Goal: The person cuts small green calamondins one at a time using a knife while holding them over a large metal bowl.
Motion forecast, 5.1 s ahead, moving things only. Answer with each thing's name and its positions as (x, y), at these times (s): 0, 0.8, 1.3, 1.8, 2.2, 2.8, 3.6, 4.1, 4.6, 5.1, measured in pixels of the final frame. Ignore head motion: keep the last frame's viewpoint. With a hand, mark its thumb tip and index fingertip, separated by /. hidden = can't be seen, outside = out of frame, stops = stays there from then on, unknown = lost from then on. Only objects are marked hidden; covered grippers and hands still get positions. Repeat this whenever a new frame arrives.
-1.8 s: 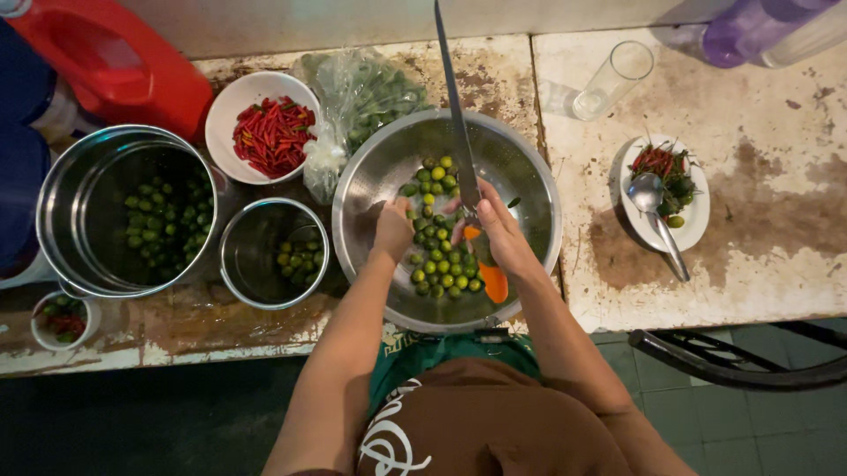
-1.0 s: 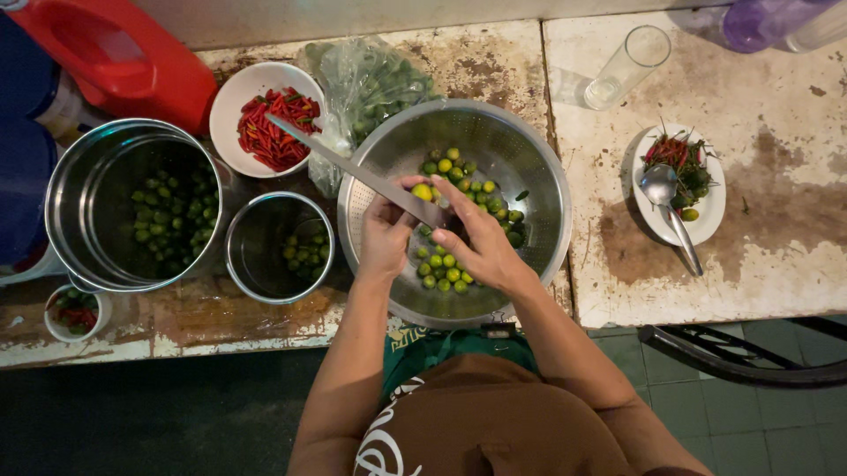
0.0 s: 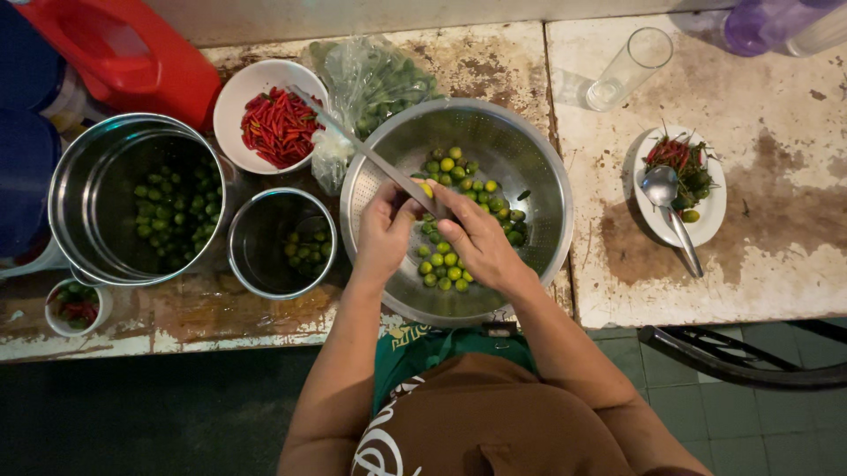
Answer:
long knife with orange handle: (394, 176) (418, 162) (445, 157) (464, 155) (469, 155) (386, 184) (381, 199) (406, 183) (422, 178) (441, 163)
yellow-green calamondin: (423, 190) (414, 205) (307, 213) hidden hidden hidden hidden hidden hidden hidden
yellow-green calamondin: hidden hidden hidden hidden (428, 204) (425, 199) (421, 202) (431, 203) (388, 209) hidden
left hand: (418, 200)/(422, 187) (410, 212)/(415, 195) (319, 213)/(305, 195) (429, 245)/(429, 245) (423, 209)/(430, 191) (426, 215)/(421, 188) (413, 209)/(415, 194) (425, 216)/(421, 201) (390, 224)/(383, 203) (426, 251)/(427, 249)
right hand: (441, 223)/(435, 184) (458, 203)/(426, 204) (470, 192)/(437, 181) (484, 197)/(451, 177) (483, 200)/(457, 175) (441, 240)/(438, 183) (437, 242)/(432, 191) (442, 224)/(436, 193) (462, 214)/(425, 208) (466, 204)/(437, 185)

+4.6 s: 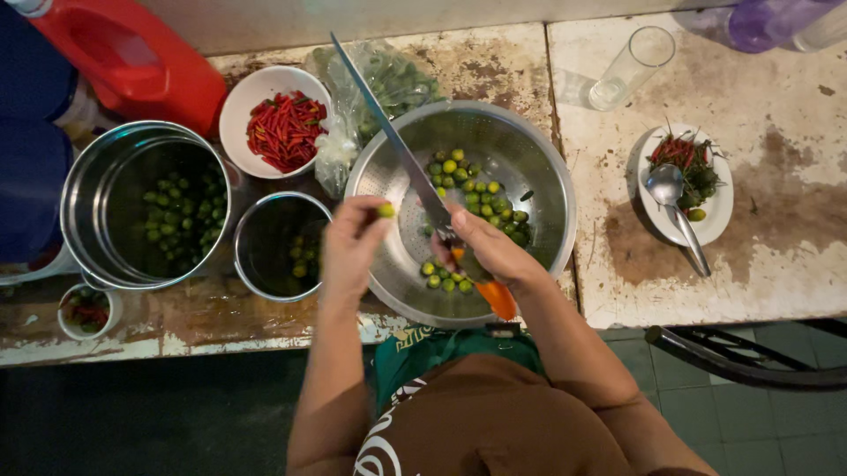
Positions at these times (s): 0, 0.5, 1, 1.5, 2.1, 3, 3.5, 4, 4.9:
long knife with orange handle: (418, 178) (437, 164) (428, 164) (384, 196) (387, 186) (430, 158) (417, 162) (416, 171) (381, 184)
yellow-green calamondin: hidden hidden (429, 216) (422, 207) (420, 201) (283, 218) hidden hidden hidden
left hand: (389, 226)/(381, 204) (426, 252)/(427, 250) (433, 231)/(431, 213) (423, 220)/(411, 199) (414, 212)/(415, 193) (304, 217)/(283, 198) (428, 256)/(430, 253) (420, 207)/(416, 188) (411, 205)/(407, 186)
right hand: (458, 213)/(422, 209) (462, 203)/(434, 186) (457, 208)/(440, 189) (439, 238)/(430, 192) (437, 231)/(428, 192) (459, 200)/(430, 186) (447, 208)/(424, 191) (444, 217)/(430, 193) (431, 226)/(421, 182)

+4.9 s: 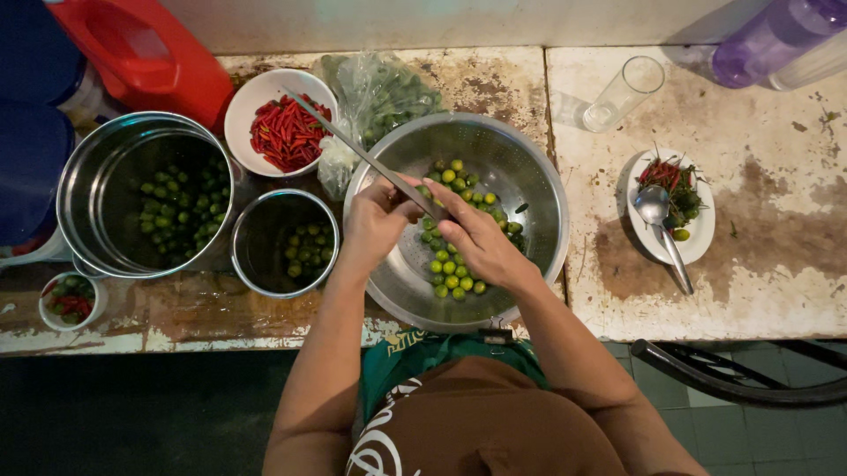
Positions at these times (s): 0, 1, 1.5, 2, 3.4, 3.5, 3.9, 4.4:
long knife with orange handle: (394, 180) (389, 183) (456, 151) (540, 144) (694, 200) (699, 194) (586, 138) (464, 166)
small green calamondin: (423, 193) (426, 194) (441, 195) hidden hidden hidden hidden hidden
left hand: (419, 204)/(417, 185) (413, 195)/(422, 188) (438, 208)/(434, 182) (505, 205)/(517, 181) (677, 233)/(697, 219) (669, 227)/(686, 215) (516, 174)/(524, 164) (471, 212)/(476, 208)
right hand: (441, 225)/(433, 181) (443, 228)/(433, 185) (451, 215)/(451, 190) (504, 202)/(510, 181) (666, 225)/(689, 221) (670, 222)/(691, 218) (564, 193)/(561, 175) (463, 218)/(459, 201)

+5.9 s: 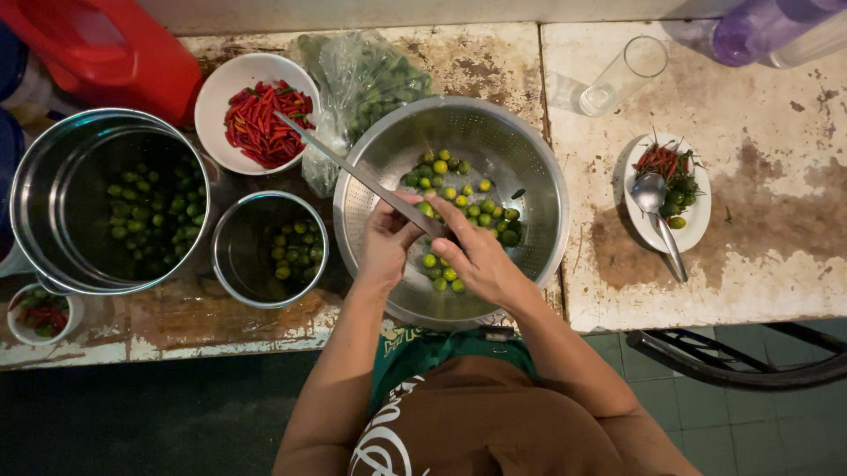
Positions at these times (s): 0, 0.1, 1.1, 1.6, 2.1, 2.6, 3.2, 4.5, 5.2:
long knife with orange handle: (389, 198) (387, 199) (400, 179) (429, 160) (401, 168) (423, 165) (365, 197) (354, 185) (364, 166)
small green calamondin: (425, 210) (422, 210) (404, 222) (264, 219) hidden hidden hidden hidden hidden
small green calamondin: hidden hidden hidden hidden hidden (406, 204) (406, 212) (380, 215) (376, 220)
left hand: (423, 222)/(414, 202) (420, 221)/(411, 203) (404, 230)/(402, 214) (285, 227)/(254, 205) (420, 225)/(418, 222) (398, 210)/(405, 196) (403, 222)/(395, 212) (385, 215)/(381, 208) (381, 231)/(366, 216)
right hand: (436, 242)/(434, 197) (434, 242)/(431, 198) (444, 215)/(416, 212) (453, 191)/(424, 182) (431, 209)/(405, 195) (447, 211)/(422, 192) (419, 243)/(412, 196) (402, 230)/(397, 201) (415, 214)/(388, 214)

